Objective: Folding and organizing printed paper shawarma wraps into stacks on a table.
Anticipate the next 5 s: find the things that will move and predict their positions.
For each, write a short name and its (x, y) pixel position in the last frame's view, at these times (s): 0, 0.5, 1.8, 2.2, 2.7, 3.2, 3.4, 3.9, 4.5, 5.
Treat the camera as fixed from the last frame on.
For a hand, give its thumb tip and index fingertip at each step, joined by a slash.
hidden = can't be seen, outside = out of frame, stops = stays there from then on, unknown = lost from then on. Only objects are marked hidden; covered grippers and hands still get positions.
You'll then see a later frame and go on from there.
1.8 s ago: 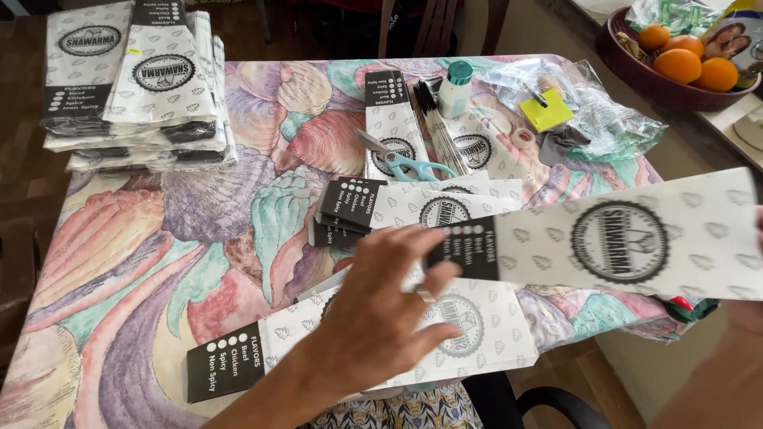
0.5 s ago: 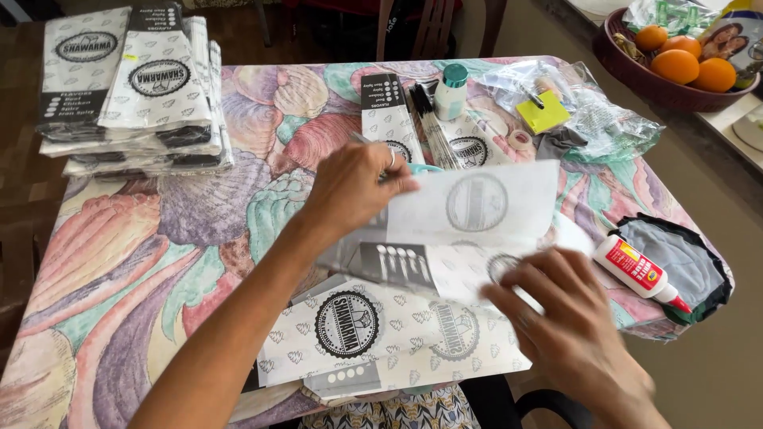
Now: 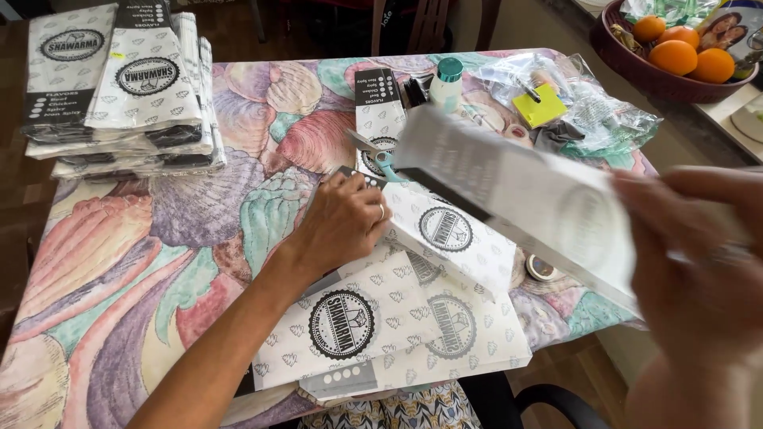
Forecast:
folded shawarma wrap: (525, 205) (426, 214) (426, 220) (427, 225) (427, 225) (427, 225) (427, 225) (429, 231) (431, 223) (431, 221)
loose shawarma wrap sheet: (334, 327) (334, 327) (334, 327) (334, 327) (341, 335) (349, 336) (342, 325) (232, 182) hidden hidden
left hand: (392, 220)/(381, 220) (324, 288)/(314, 282) (353, 236)/(372, 222) (368, 294)/(363, 238) (324, 364)/(326, 297) (328, 390)/(330, 294) (321, 384)/(322, 282) (210, 256)/(191, 157) (414, 282)/(425, 186) (388, 253)/(418, 176)
right hand: (617, 188)/(623, 183) (418, 261)/(422, 242) (445, 265)/(431, 257) (450, 281)/(436, 272) (443, 307)/(431, 289) (444, 305)/(442, 299) (471, 278)/(464, 271) (520, 232)/(515, 226) (510, 248)/(524, 203) (474, 270)/(447, 186)

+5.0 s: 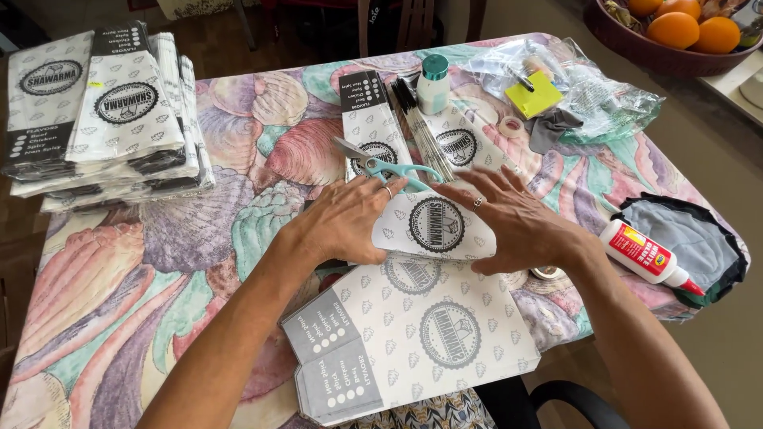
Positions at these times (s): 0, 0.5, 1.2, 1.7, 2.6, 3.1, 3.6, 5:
shawarma wrap with edge flap: (414, 331) (414, 331) (414, 331) (372, 335) (321, 343) (318, 344) (305, 351) (265, 365)
left hand: (381, 258)/(406, 177) (398, 251)/(400, 201) outside/(297, 357) (340, 413)/(301, 354) (350, 414)/(317, 382) (350, 420)/(319, 382) (348, 409)/(317, 382) (335, 412)/(318, 402)
right hand: (471, 270)/(435, 186) (435, 251)/(411, 213) (509, 385)/(514, 322) (510, 383)/(523, 325) (418, 394)/(418, 378) (422, 391)/(419, 373) (403, 414)/(403, 385) (384, 393)/(382, 389)

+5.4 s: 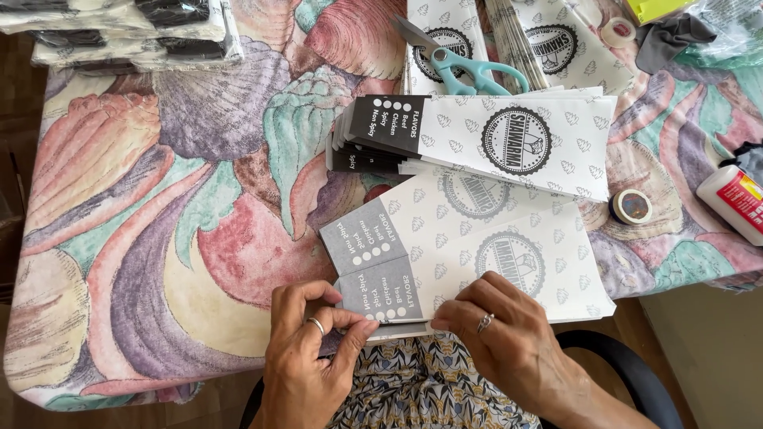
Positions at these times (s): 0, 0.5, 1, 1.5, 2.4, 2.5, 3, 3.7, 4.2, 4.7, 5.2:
small white tape roll: (632, 206) (632, 206) (632, 206) (632, 206) (632, 206) (632, 206) (632, 206) (635, 241) (578, 305) (512, 321) (536, 315)
left hand: (372, 323)/(356, 321) (373, 313)/(355, 316) (397, 333)/(400, 312) (444, 365)/(433, 315) (386, 322)/(505, 303) (377, 320)/(503, 302) (380, 323)/(500, 304) (362, 319)/(503, 304) (362, 320)/(505, 304) (361, 319)/(505, 305) (412, 331)/(431, 317)
right hand: (437, 319)/(436, 319) (430, 314)/(434, 308) (442, 307)/(452, 303) (489, 303)/(488, 304) (533, 299)/(548, 304) (525, 302)/(549, 301) (563, 299)/(585, 290) (615, 262)/(631, 261) (571, 331)/(573, 308) (531, 341)/(523, 323) (531, 343)/(529, 316)

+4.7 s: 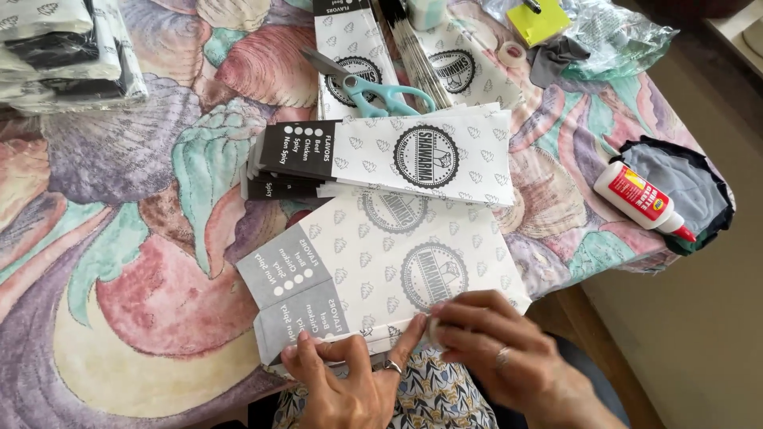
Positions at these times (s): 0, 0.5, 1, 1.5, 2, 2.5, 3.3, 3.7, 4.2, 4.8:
shawarma wrap with edge flap: (385, 269) (381, 272) (378, 274) (379, 275) (382, 279) (385, 285) (386, 279) (380, 284) (376, 271) (374, 271)
small white tape roll: (436, 331) (456, 321) (368, 343) hidden hidden hidden (194, 322) stops
left hand: (288, 353)/(427, 317) (345, 357)/(360, 339) (345, 360)/(348, 342) (383, 366)/(367, 338) (346, 382)/(341, 356) (330, 376)/(329, 361) (281, 364)/(283, 371) (314, 372)/(318, 354) (349, 392)/(328, 361) (359, 379)/(324, 336)
right hand: (454, 349)/(447, 332) (455, 351)/(448, 325) (362, 364)/(355, 310) (387, 357)/(386, 341) (388, 355)/(385, 340) (393, 360)/(385, 339) (390, 334)/(381, 339) (387, 342)/(385, 342) (368, 325)/(366, 332) (326, 195)/(317, 208)

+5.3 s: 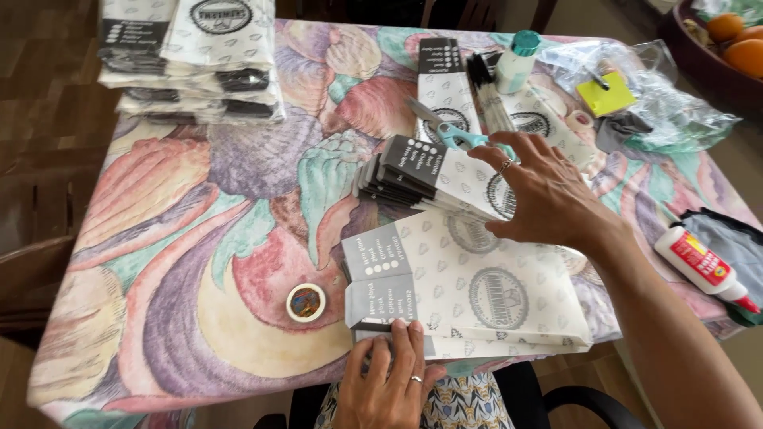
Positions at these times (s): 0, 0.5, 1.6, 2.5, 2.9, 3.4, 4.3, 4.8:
folded shawarma wrap: (483, 182) (486, 173) (488, 125) stops
stack of folded shawarma wraps: (475, 191) (477, 182) (480, 140) stops
shawarma wrap with edge flap: (459, 280) (462, 280) (462, 278) (459, 278) (464, 298) (463, 293) (475, 297) (474, 302)
left hand: (446, 367)/(415, 325) (444, 370)/(414, 324) (444, 364)/(414, 324) (445, 361)/(416, 323) (447, 357)/(415, 323) (446, 356)/(416, 321) (414, 317)/(414, 300) (425, 348)/(412, 335)
right hand: (483, 229)/(467, 155) (491, 210)/(457, 153) (455, 207)/(445, 197) (425, 209)/(426, 210) (459, 308)/(453, 306) (460, 237)/(455, 233) (480, 288)/(469, 286) (473, 330)/(455, 318)

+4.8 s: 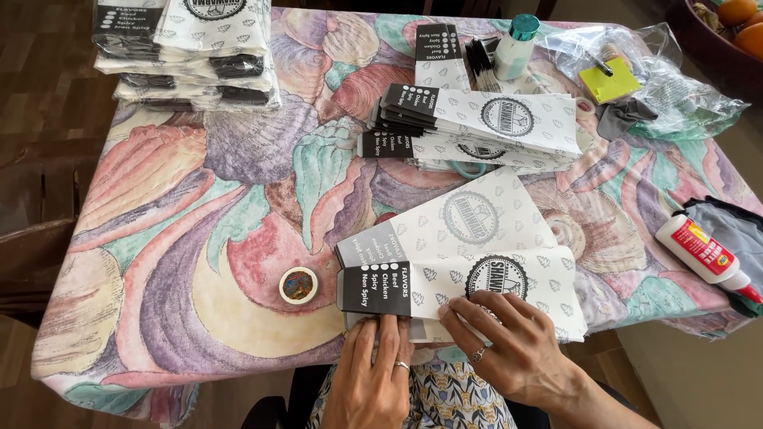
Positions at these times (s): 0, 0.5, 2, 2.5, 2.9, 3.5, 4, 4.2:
left hand: (412, 340)/(400, 327) (380, 314)/(384, 306) (386, 316)/(403, 300) (387, 321)/(405, 307) (395, 324)/(411, 304) (404, 320)/(418, 305) (422, 344)/(422, 311) (470, 370)/(454, 308)
right hand: (460, 323)/(443, 311) (459, 318)/(444, 312) (548, 334)/(532, 314) (554, 331)/(537, 315) (536, 330)/(537, 317) (568, 338)/(543, 311) (565, 346)/(539, 315) (540, 353)/(526, 314)

